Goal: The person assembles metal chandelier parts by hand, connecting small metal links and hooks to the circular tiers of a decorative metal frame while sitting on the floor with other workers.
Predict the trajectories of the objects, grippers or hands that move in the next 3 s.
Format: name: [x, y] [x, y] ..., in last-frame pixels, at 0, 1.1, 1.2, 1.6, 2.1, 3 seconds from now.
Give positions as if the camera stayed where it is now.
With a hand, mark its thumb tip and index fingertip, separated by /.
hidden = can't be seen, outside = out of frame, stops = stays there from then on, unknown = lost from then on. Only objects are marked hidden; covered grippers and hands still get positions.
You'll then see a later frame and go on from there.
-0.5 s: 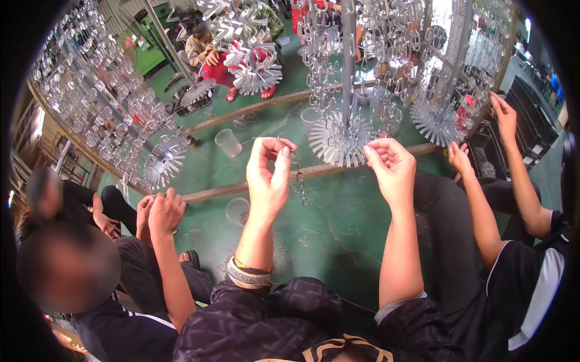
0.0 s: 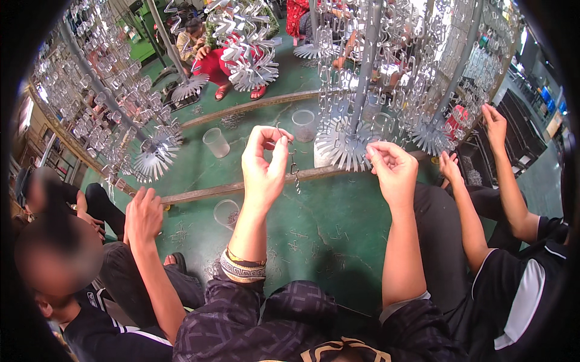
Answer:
chain of small metal hooks: [295, 168] [292, 138] [289, 138] [295, 136] [320, 111] [336, 100]
left hand: [284, 138]/[280, 140] [291, 107]/[289, 108] [287, 105]/[285, 106] [294, 105]/[289, 104] [320, 79]/[316, 79] [337, 64]/[334, 59]
right hand: [371, 149]/[371, 145] [339, 79]/[338, 75] [338, 75]/[338, 71] [345, 66]/[349, 60] [337, 67]/[340, 66] [345, 68]/[346, 69]

